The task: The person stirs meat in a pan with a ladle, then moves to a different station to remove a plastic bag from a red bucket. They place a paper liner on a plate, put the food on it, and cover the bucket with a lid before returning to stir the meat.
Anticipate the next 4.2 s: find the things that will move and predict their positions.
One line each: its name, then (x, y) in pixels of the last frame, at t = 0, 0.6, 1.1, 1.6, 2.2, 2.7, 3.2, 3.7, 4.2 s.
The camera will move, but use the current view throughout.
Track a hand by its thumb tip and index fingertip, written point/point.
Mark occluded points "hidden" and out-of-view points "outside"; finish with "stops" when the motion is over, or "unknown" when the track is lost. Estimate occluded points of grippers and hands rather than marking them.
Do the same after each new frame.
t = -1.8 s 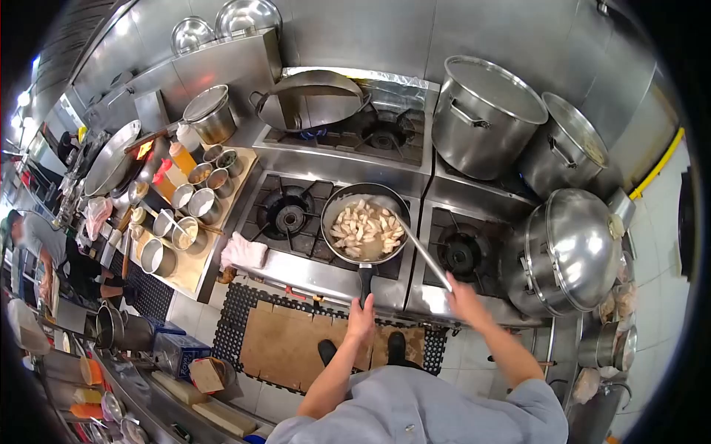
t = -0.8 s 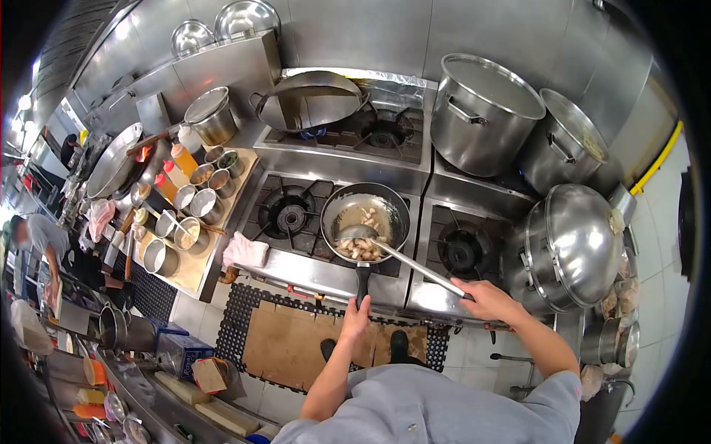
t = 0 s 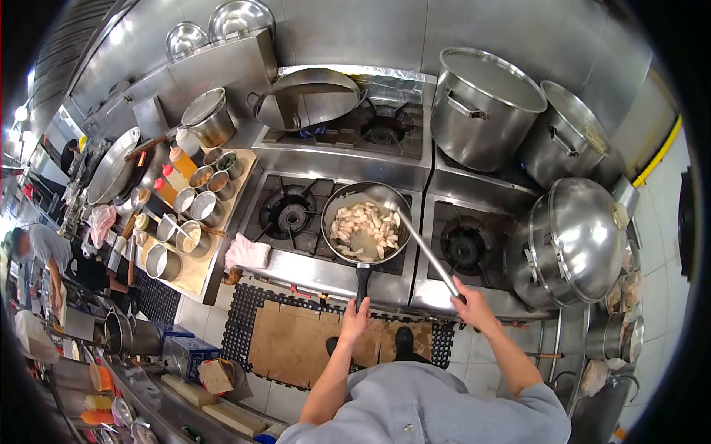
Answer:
long steel ladle: (419, 240) (412, 231) (423, 253) (413, 250) (401, 272) (382, 244) (418, 277) (420, 247) (424, 236)
left hand: (368, 298)/(366, 302) (369, 298)/(366, 302) (370, 298)/(367, 302) (370, 296)/(366, 300) (376, 295)/(372, 301) (368, 304)/(370, 303) (373, 304)/(374, 307) (374, 311)/(376, 312) (379, 312)/(381, 311)
right hand: (454, 301)/(454, 276) (438, 280)/(438, 259) (491, 292)/(476, 270) (472, 292)/(462, 269) (438, 338)/(441, 318) (435, 284)/(430, 261) (489, 318)/(478, 290) (449, 303)/(449, 282) (445, 285)/(445, 265)

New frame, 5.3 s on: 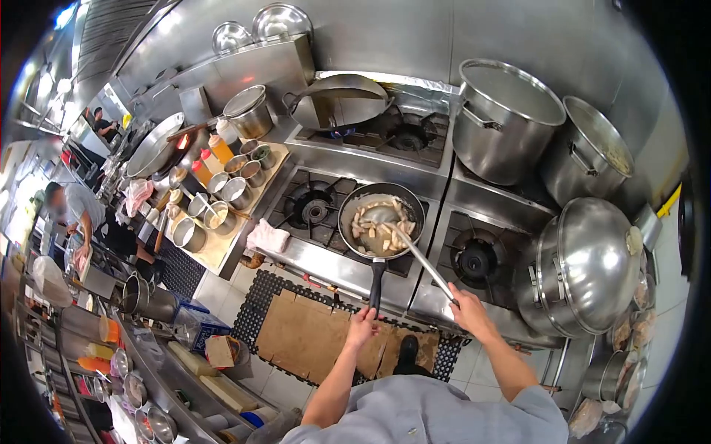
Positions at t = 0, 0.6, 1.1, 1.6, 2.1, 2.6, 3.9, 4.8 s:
long steel ladle: (414, 251) (402, 244) (400, 268) (411, 234) (408, 249) stops
left hand: (372, 308)/(376, 308) (304, 386)/(303, 388) (295, 413)/(298, 414) (298, 365)/(302, 367) (317, 411)/(320, 414) (301, 380)/(303, 382) (306, 407)/(305, 407) (291, 406)/(296, 409)
right hand: (453, 306)/(453, 284) (410, 306)/(419, 284) (433, 336)/(438, 309) (424, 298)/(431, 279) (392, 367)/(380, 357) outside (258, 404)/(261, 404) (297, 390)/(298, 384)

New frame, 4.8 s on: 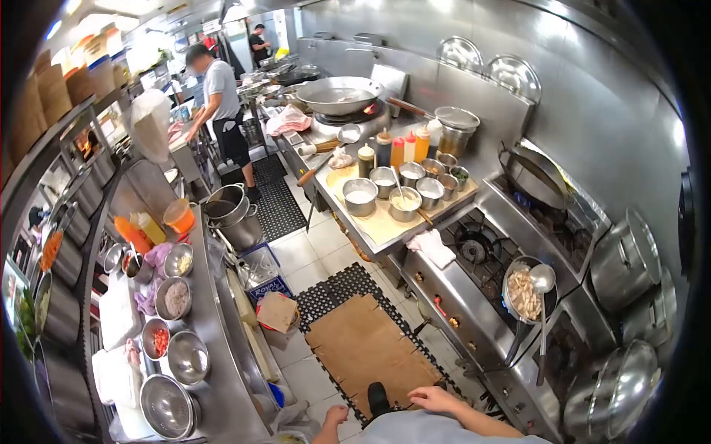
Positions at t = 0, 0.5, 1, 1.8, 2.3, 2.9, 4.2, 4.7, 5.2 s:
long steel ladle: (543, 319) (543, 319) (546, 314) (547, 312) (581, 330) (562, 320) (561, 339) (561, 315) (575, 328)
left hand: (348, 408)/(348, 412) (363, 387)/(362, 392) (489, 356)/(486, 360) (518, 344)/(513, 351) (519, 345)/(512, 350) (521, 346)/(515, 354) (522, 345)/(516, 353) (516, 342)/(510, 350) (517, 342)/(511, 349)
right hand: (416, 400)/(414, 395) (532, 400)/(521, 405) (544, 353)/(539, 347) (553, 353)/(558, 337) (599, 372)/(600, 354) (560, 365)/(567, 351) (572, 382)/(573, 365) (560, 352)/(566, 338) (592, 370)/(591, 353)

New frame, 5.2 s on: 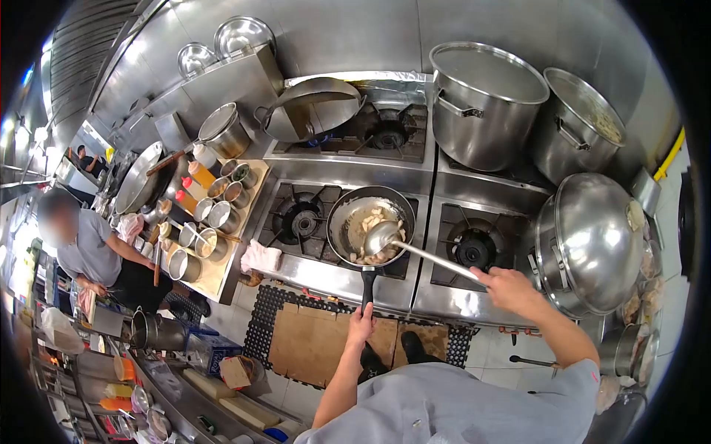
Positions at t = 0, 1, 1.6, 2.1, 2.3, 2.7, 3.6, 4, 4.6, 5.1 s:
long steel ladle: (424, 255) (404, 246) (406, 259) (399, 256) (412, 237) (405, 239) (433, 230) (411, 234) (401, 261) (401, 254)
right hand: (491, 290)/(475, 270) (444, 290)/(443, 267) (467, 301)/(456, 278) (452, 302)/(446, 278) (448, 282)/(445, 258) (440, 287)/(440, 264) (506, 237)/(483, 224) (471, 260)/(460, 241) (442, 321)/(444, 300) (466, 270)/(446, 258)

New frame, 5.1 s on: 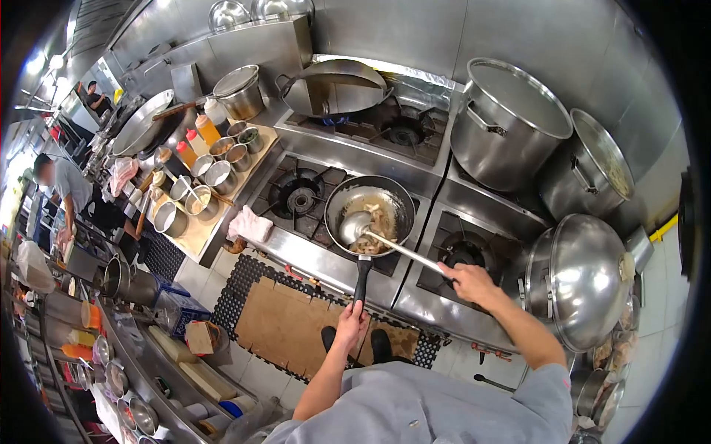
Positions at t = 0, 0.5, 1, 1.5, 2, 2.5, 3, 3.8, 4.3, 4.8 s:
long steel ladle: (400, 250) (440, 227) (438, 257) (411, 242) (388, 258) (356, 270) stops
left hand: (359, 301)/(364, 308) (361, 301)/(368, 309) (374, 304)/(378, 312) (351, 319)/(357, 321) (277, 395)/(283, 398) (255, 402)/(261, 407) (278, 430)/(284, 431) (247, 388)/(251, 387) (272, 414)/(277, 417) (267, 406)/(272, 409)
right hand: (459, 280)/(442, 264) (493, 279)/(485, 253) (495, 303)/(488, 279) (437, 301)/(441, 280) (402, 296)/(401, 293) (266, 336)/(266, 326) (289, 371)/(290, 369) (297, 362)/(299, 361) (311, 361)/(313, 360) (302, 362)/(304, 361)

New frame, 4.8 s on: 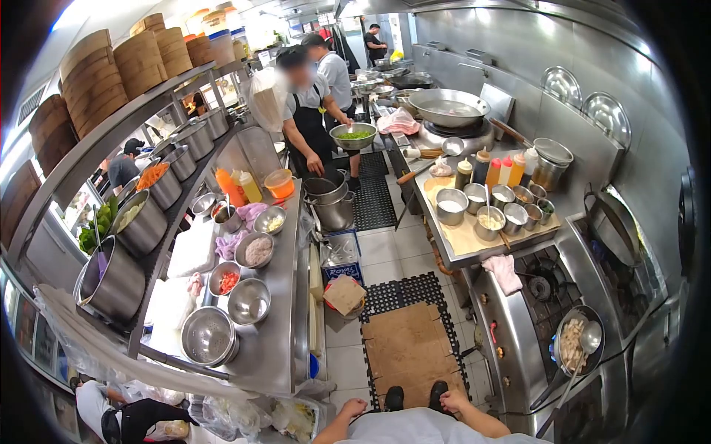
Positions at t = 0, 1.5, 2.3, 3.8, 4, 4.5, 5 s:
left hand: (367, 403)/(366, 407) (366, 403)/(365, 406) (367, 402)/(365, 404) (380, 346)/(364, 329) (382, 347)/(365, 330) (380, 350)/(362, 334) (373, 372)/(369, 366)

